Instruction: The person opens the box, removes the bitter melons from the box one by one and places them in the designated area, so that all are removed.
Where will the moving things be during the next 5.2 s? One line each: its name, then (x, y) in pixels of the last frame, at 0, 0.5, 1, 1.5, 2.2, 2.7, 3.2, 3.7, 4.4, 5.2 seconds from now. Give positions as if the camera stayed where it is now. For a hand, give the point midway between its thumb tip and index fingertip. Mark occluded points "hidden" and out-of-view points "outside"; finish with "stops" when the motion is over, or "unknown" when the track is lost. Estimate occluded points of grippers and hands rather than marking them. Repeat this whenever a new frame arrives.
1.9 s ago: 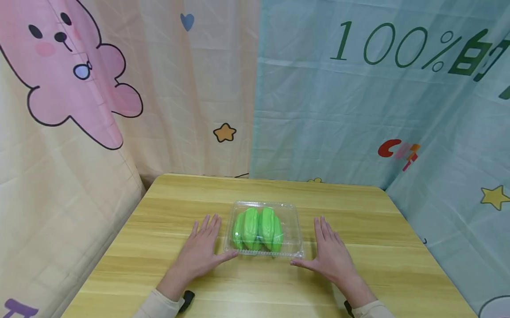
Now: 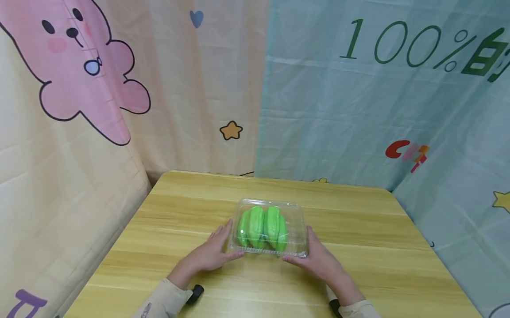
clear plastic clamshell box: (269, 230) (270, 230) (270, 230) (271, 229) (265, 230) (264, 225) stops
left hand: (234, 236) (235, 236) (234, 236) (232, 236) (238, 239) (228, 233) (225, 233) (226, 230) (233, 221) (232, 218)
right hand: (292, 241) (296, 239) (295, 239) (295, 240) (293, 239) (296, 238) (297, 240) (298, 236) (296, 224) (293, 215)

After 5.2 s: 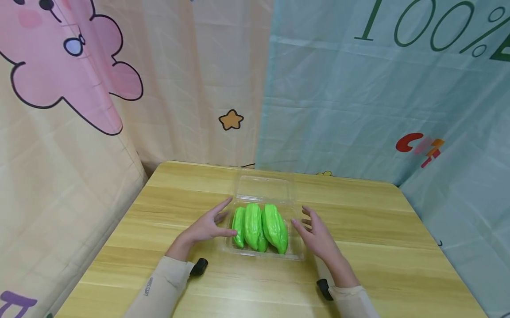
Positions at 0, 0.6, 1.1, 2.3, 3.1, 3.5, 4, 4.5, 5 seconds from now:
right hand: (296, 213) (293, 205) (287, 198) (277, 202) (275, 210) (272, 214) (267, 215) (266, 217) (271, 214)

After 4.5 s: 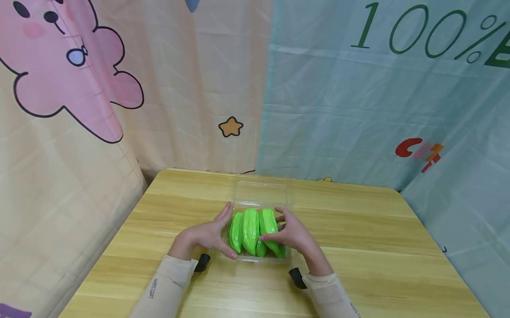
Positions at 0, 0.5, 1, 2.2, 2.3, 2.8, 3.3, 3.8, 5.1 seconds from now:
green bitter melon: (269, 229) (275, 225) (290, 214) (352, 221) (354, 222) (363, 227) (369, 227) stops
right hand: (266, 224) (271, 220) (288, 210) (352, 217) (354, 217) (364, 222) (372, 222) (377, 218) (355, 197)

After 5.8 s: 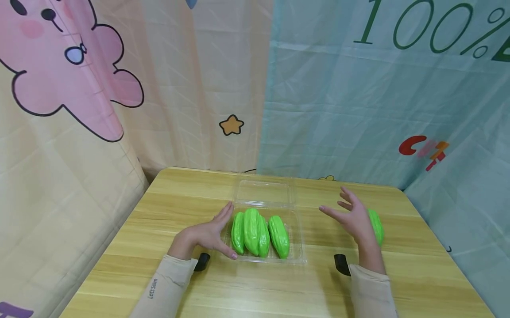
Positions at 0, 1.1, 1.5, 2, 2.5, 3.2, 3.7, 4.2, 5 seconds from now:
right hand: (332, 196) (302, 205) (299, 206) (294, 209) (289, 214) (283, 220) (278, 222) (275, 226) (273, 230)

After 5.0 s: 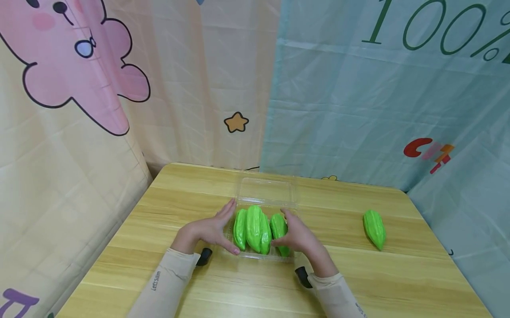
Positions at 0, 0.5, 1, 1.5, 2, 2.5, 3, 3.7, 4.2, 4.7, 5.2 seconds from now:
green bitter melon: (280, 235) (278, 235) (279, 234) (281, 231) (287, 225) (288, 217) (290, 216) (299, 214) (307, 213) (316, 212) (323, 212)
right hand: (275, 227) (274, 231) (274, 231) (276, 227) (281, 218) (284, 212) (287, 210) (296, 209) (305, 207) (314, 206) (321, 205)

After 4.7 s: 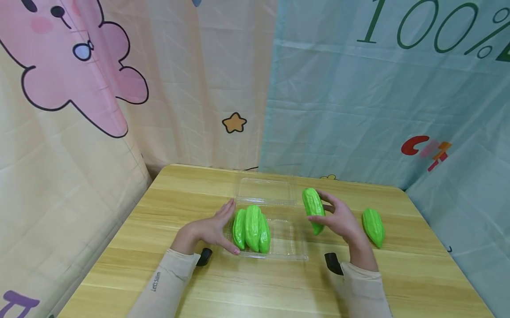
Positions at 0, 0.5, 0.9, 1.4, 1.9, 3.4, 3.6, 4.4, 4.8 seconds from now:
green bitter melon: (314, 210) (321, 210) (328, 209) (334, 208) (340, 211) (361, 226) stops
right hand: (312, 204) (319, 204) (326, 202) (333, 203) (340, 207) (364, 220) (364, 221) (361, 223) (359, 219)

